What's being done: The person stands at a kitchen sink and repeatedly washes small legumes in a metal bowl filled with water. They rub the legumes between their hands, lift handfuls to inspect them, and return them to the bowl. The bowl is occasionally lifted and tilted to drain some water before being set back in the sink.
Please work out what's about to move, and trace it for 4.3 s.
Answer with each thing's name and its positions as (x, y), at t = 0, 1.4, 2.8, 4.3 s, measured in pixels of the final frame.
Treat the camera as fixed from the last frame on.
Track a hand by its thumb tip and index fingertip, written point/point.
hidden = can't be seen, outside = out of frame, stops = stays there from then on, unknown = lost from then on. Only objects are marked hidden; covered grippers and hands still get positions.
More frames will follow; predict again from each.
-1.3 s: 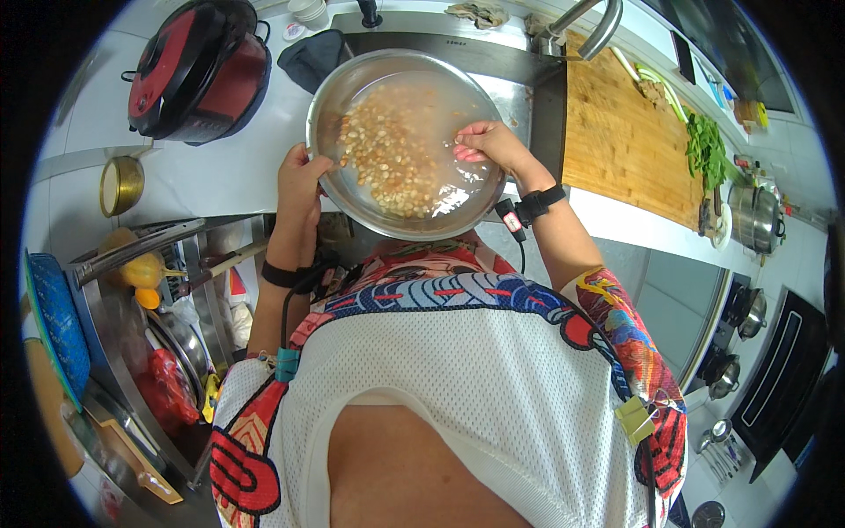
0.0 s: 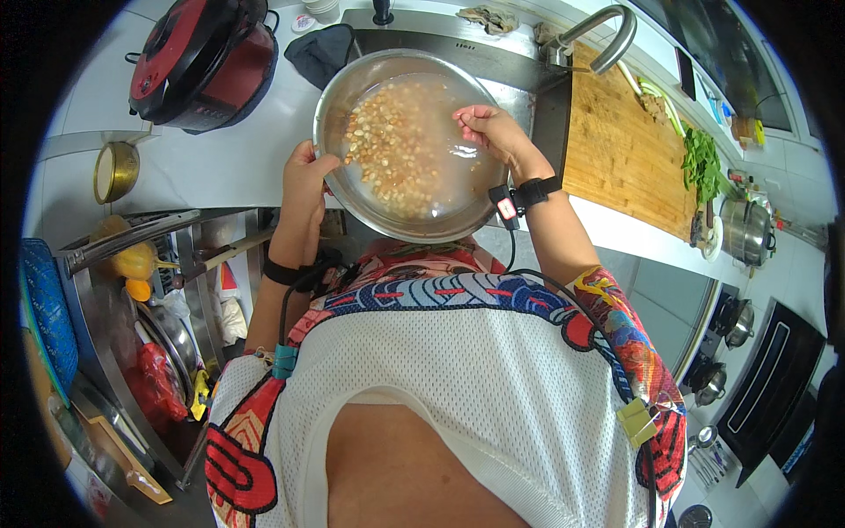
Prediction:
large metal bowl of legumes: (412, 145) (394, 155) stops
left hand: (336, 158)/(334, 147) (320, 178)/(315, 175) stops
right hand: (463, 114)/(457, 118) (437, 143)/(432, 150) (438, 142)/(431, 139) (445, 141)/(437, 140)

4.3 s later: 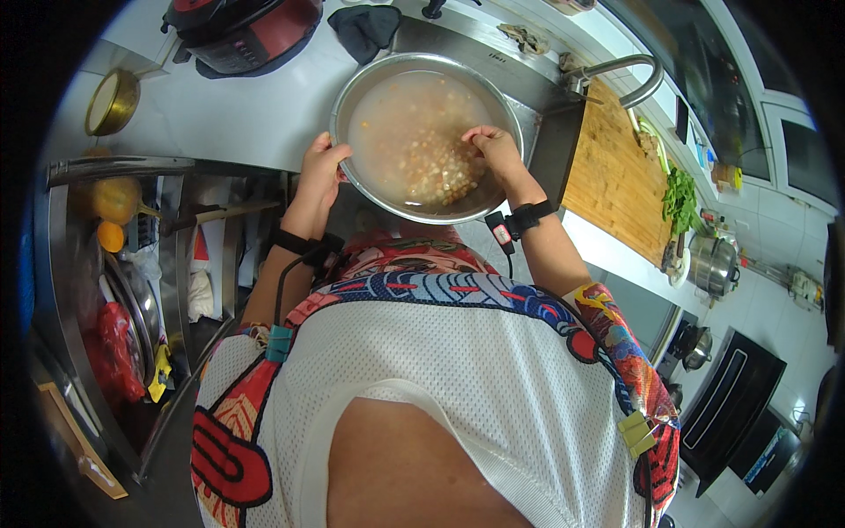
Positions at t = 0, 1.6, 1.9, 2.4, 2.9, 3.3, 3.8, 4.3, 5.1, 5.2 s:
right hand: (471, 138)/(464, 136) (531, 85)/(531, 72) (444, 93)/(441, 86) (446, 94)/(440, 95) (491, 85)/(482, 85) (529, 82)/(535, 76) (451, 144)/(452, 138) (441, 113)/(430, 112) (451, 104)/(446, 103) (452, 103)/(447, 103)

